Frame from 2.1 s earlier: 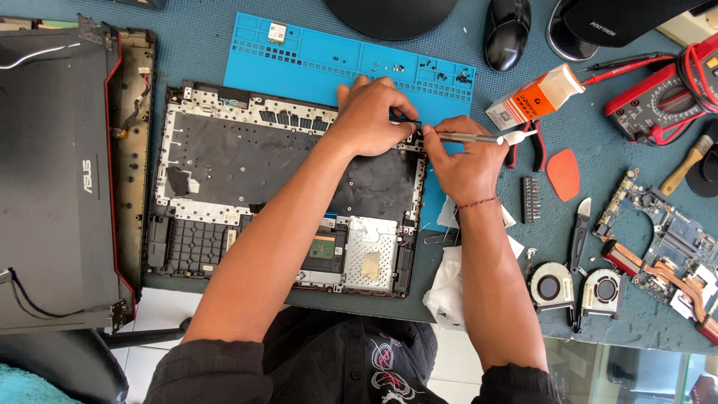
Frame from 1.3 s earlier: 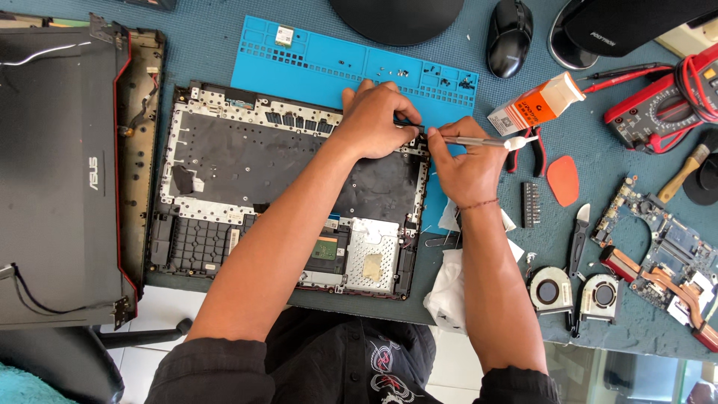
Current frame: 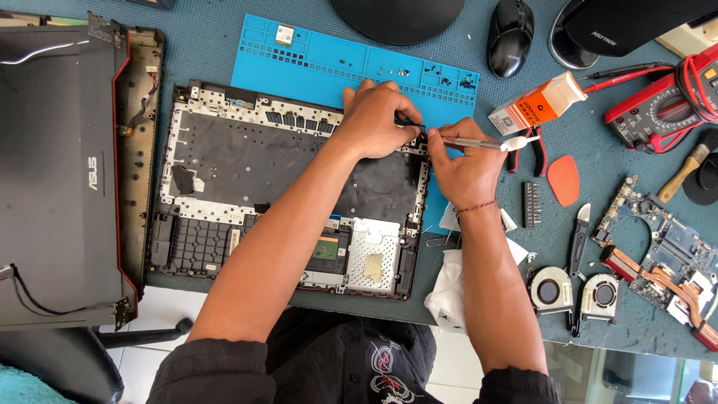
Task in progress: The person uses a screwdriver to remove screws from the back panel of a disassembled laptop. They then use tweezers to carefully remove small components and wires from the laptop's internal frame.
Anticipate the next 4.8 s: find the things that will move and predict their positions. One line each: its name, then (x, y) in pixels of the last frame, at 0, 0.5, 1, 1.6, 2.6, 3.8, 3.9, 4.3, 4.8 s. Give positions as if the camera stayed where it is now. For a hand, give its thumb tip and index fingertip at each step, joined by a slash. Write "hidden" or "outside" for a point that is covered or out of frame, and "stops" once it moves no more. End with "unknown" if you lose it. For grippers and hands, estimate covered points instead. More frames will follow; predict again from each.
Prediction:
silver craft knife: (464, 143) (462, 144) (470, 145) (488, 141) (472, 154) (456, 186) (455, 186) (450, 187) (448, 190)
right hand: (435, 125)/(439, 140) (433, 126)/(440, 141) (437, 130)/(446, 142) (453, 134)/(458, 132) (443, 138)/(445, 136) (441, 155)/(443, 162) (441, 155)/(442, 162) (436, 154)/(438, 163) (437, 155)/(437, 166)

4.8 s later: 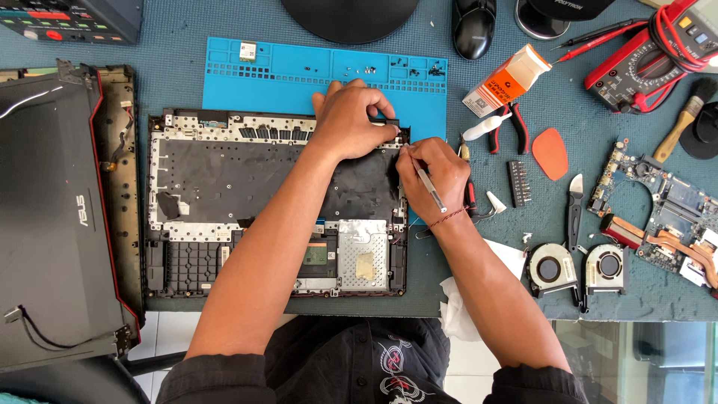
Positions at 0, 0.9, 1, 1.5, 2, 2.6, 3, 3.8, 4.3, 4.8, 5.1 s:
silver craft knife: (425, 180) (427, 180) (427, 180) (428, 173) (431, 169) (432, 178) (438, 170) (447, 161) (434, 175) stops
right hand: (409, 147)/(411, 157) (411, 146)/(413, 157) (411, 147)/(413, 157) (411, 145)/(415, 154) (414, 145)/(417, 153) (411, 146)/(415, 156) (415, 140)/(418, 151) (424, 135)/(424, 133) (411, 145)/(416, 147) stops

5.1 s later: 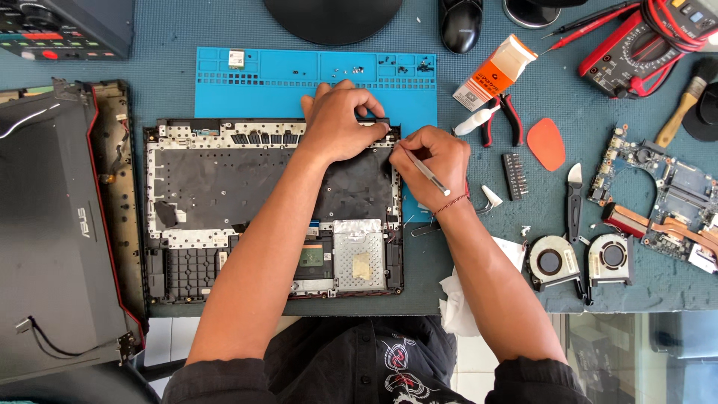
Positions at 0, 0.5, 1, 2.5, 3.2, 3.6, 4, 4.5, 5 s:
silver craft knife: (423, 168) (437, 171) (452, 187) (356, 176) stops
metal tweezers: (368, 119) (363, 117) (435, 171) (444, 134) (436, 141) (432, 145) (425, 150) stops
left hand: (384, 130)/(380, 120) (379, 124)/(380, 114) (461, 179)/(462, 179) (392, 186)/(385, 137) stops
right hand: (402, 141)/(405, 147) (412, 141)/(414, 139) (419, 159)/(419, 168) (428, 133)/(431, 126) (419, 137)/(421, 127) (413, 138)/(410, 133) (407, 141)/(405, 137) stops

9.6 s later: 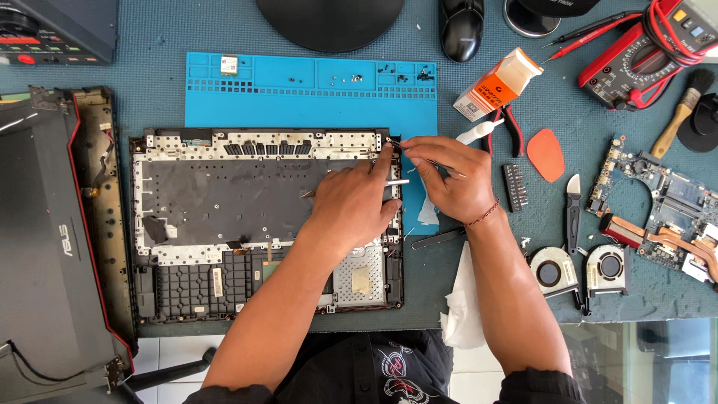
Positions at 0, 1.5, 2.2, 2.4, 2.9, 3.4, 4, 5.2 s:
metal tweezers: (430, 159) (437, 143) (440, 137) (441, 135) (444, 130) (440, 137) (452, 142) (426, 150)
right hand: (407, 153)/(402, 150) (420, 140)/(416, 132) (424, 138)/(419, 129) (425, 135)/(422, 129) (429, 131)/(423, 126) (424, 136)/(419, 132) (434, 138)/(428, 135) (413, 147)/(408, 138)

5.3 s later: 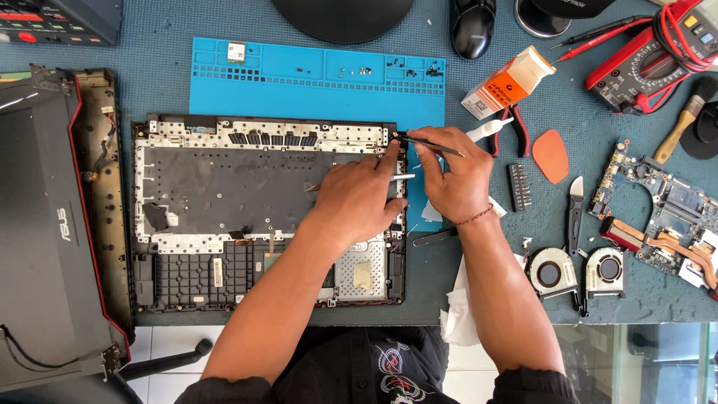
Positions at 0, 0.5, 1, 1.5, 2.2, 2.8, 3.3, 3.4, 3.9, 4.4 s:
silver craft knife: (360, 183) (360, 183) (361, 179) (359, 180) (360, 179) (387, 172) (438, 183) (437, 191) (435, 196) (435, 196)
metal tweezers: (434, 146) (441, 139) (431, 139) (427, 139) (423, 137) (473, 130) (530, 139) (525, 139) (460, 133) (479, 123)
left hand: (399, 202)/(392, 145) (398, 202)/(391, 144) (398, 192)/(393, 157) (397, 190)/(387, 156) (400, 195)/(390, 160) (407, 178)/(418, 178) (448, 208)/(441, 204) (446, 205)/(437, 205) (393, 175)/(395, 156) (389, 145)/(388, 124)
right hand: (419, 140)/(414, 131) (428, 136)/(423, 127) (420, 137)/(418, 116) (416, 139)/(413, 115) (414, 137)/(415, 104) (453, 126)/(463, 98) (506, 131)/(526, 107) (496, 129)/(511, 109) (443, 135)/(451, 121) (459, 128)/(464, 115)

